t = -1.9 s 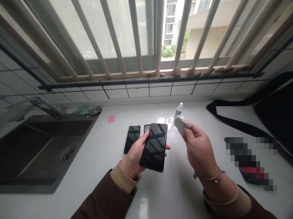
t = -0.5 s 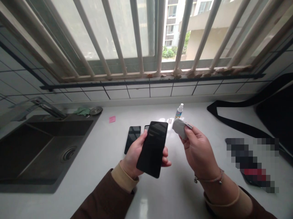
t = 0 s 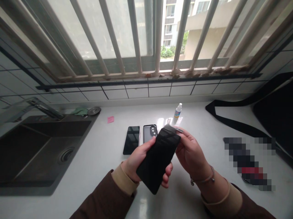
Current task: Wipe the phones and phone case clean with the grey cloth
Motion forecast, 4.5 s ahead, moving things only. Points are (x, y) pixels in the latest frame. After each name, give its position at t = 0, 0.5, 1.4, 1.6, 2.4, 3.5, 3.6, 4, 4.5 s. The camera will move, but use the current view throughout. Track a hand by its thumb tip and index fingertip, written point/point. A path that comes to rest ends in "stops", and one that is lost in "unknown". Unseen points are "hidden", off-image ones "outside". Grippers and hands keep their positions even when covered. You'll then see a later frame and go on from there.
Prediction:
grey phone with barcode sticker: (158, 159) (155, 147) (133, 137) (128, 136) (155, 155) (157, 162) (156, 162) (156, 157) (156, 140)
grey cloth: (171, 129) (170, 133) (157, 147) (155, 150) (172, 130) (164, 136) (163, 139) (156, 151) hidden
left hand: (154, 138)/(173, 160) (148, 132)/(166, 139) (126, 132)/(134, 124) (141, 138)/(130, 125) (153, 135)/(174, 147) (155, 136)/(171, 162) (153, 135)/(169, 161) (153, 134)/(168, 145) (154, 134)/(165, 139)
right hand: (177, 132)/(172, 127) (170, 136)/(167, 127) (159, 141)/(152, 140) (156, 145)/(150, 145) (176, 130)/(171, 126) (169, 141)/(162, 133) (168, 143)/(160, 136) (162, 155)/(152, 149) (158, 171)/(144, 170)

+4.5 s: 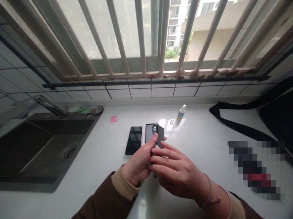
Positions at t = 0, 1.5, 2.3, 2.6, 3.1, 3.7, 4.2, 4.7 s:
grey phone with barcode sticker: (160, 141) (154, 146) (154, 150) (158, 149) (155, 147) (162, 153) (164, 161) (161, 156)
grey cloth: hidden (179, 133) (170, 142) (170, 143) (169, 142) (175, 133) (163, 143) (161, 143)
left hand: (157, 135)/(168, 140) (151, 130)/(163, 134) (158, 135)/(158, 138) (159, 135)/(158, 136) (142, 131)/(158, 128) (154, 135)/(164, 134) (158, 136)/(164, 131) (155, 134)/(165, 133)
right hand: (161, 173)/(148, 172) (185, 132)/(178, 128) (176, 141)/(167, 136) (171, 141)/(165, 134) (169, 141)/(162, 135) (179, 139)/(173, 128) (170, 149)/(160, 137) (167, 152)/(156, 140)

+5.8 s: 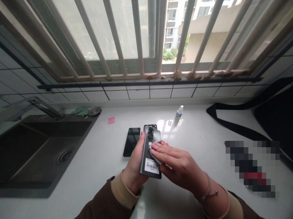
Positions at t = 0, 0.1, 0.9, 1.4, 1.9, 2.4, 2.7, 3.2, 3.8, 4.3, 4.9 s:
grey phone with barcode sticker: (151, 153) (154, 156) (151, 145) (150, 145) (150, 144) (145, 146) (146, 146) (151, 144) (145, 146) (154, 152) (153, 151)
grey cloth: (154, 151) (160, 143) (147, 163) (147, 163) (149, 156) (150, 162) (153, 153) (146, 161) (147, 163) (158, 143) (164, 138)
left hand: (147, 132)/(164, 137) (151, 133)/(164, 134) (147, 135)/(158, 140) (146, 134)/(157, 139) (146, 134)/(158, 138) (139, 132)/(154, 134) (140, 132)/(155, 133) (145, 135)/(159, 139) (138, 132)/(153, 135) (148, 135)/(161, 134) (150, 135)/(160, 135)
right hand: (162, 162)/(149, 151) (166, 153)/(154, 140) (158, 176)/(143, 170) (157, 177)/(143, 169) (157, 169)/(145, 159) (163, 176)/(146, 172) (161, 166)/(148, 158) (157, 176)/(142, 168) (158, 180)/(142, 173) (165, 151)/(155, 141) (169, 145)/(162, 136)

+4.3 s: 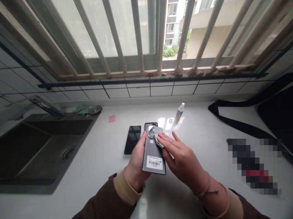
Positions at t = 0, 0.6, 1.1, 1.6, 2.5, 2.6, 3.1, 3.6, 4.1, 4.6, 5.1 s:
grey phone with barcode sticker: (154, 150) (154, 149) (146, 143) (138, 140) (141, 140) (140, 139) (138, 137) (129, 135) (146, 147) (151, 152) (161, 155)
grey cloth: (158, 141) (165, 136) (159, 147) (153, 158) (159, 158) (165, 153) (161, 153) (159, 164) (175, 134) stops
left hand: (149, 133)/(162, 131) (150, 133)/(161, 133) (139, 131)/(153, 130) (129, 128)/(143, 125) (131, 127)/(145, 125) (129, 127)/(145, 125) (138, 132)/(121, 121) (124, 126)/(115, 118) (147, 128)/(143, 124) (154, 132)/(146, 125) (163, 141)/(154, 131)
right hand: (166, 149)/(155, 138) (170, 143)/(163, 133) (165, 153)/(155, 144) (165, 168)/(150, 160) (167, 161)/(155, 159) (169, 148)/(161, 147) (160, 144)/(152, 146) (160, 151)/(152, 154) (176, 128)/(173, 127) (164, 142)/(158, 135) (162, 145)/(155, 140)

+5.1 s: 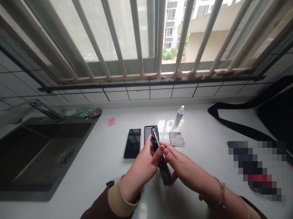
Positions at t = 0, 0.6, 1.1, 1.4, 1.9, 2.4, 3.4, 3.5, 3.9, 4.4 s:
grey phone with barcode sticker: (162, 159) (173, 143) (172, 144) (171, 144) (169, 147) (167, 148) (169, 146) (169, 146) (169, 144) (167, 146)
black phone case: (150, 134) (150, 134) (153, 142) (155, 143) (159, 148) (161, 152) (163, 152) (162, 151) (160, 146) (166, 147)
left hand: (164, 145)/(154, 135) (148, 144)/(145, 150) (144, 150)/(144, 154) (148, 151)/(147, 155) (158, 158)/(161, 154) (164, 154)/(164, 148) (166, 150)/(167, 142) stops
right hand: (163, 149)/(156, 143) (177, 132)/(169, 131) (176, 132)/(167, 133) (175, 133)/(168, 134) (170, 137)/(173, 131) (168, 140)/(171, 132) (173, 136)/(174, 131) (174, 135)/(174, 131) (174, 135)/(175, 130) (170, 139)/(173, 132)

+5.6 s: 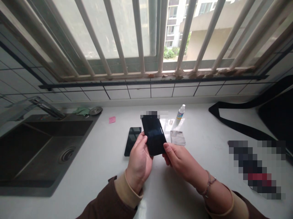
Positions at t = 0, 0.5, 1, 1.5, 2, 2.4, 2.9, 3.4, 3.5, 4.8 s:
grey phone with barcode sticker: (154, 134) (146, 142) (158, 156) (165, 167) (163, 157) (151, 143) (162, 137) (160, 142) (161, 144) (159, 134)
black phone case: (154, 134) (146, 143) (158, 157) (165, 168) (163, 157) (151, 144) (162, 138) (160, 143) (161, 145) (159, 134)
phone in pale pink case: (131, 139) (131, 139) (131, 139) (131, 139) (131, 139) (131, 139) (131, 139) (135, 135) (136, 135) (160, 169)
left hand: (149, 134)/(149, 128) (132, 127)/(147, 125) (149, 132)/(157, 133) (161, 140)/(168, 141) (150, 134)/(158, 137) (136, 129)/(145, 129) (142, 140)/(133, 131) (140, 141)/(135, 137) (141, 140)/(136, 137) (155, 134)/(161, 145)
right hand: (165, 143)/(166, 161) (159, 152)/(165, 167) (172, 139)/(170, 153) (171, 139)/(176, 156) (168, 138)/(167, 159) (163, 144)/(166, 161) (170, 138)/(174, 158) (168, 144)/(171, 159) (168, 147)/(172, 160) (167, 142)/(159, 153)

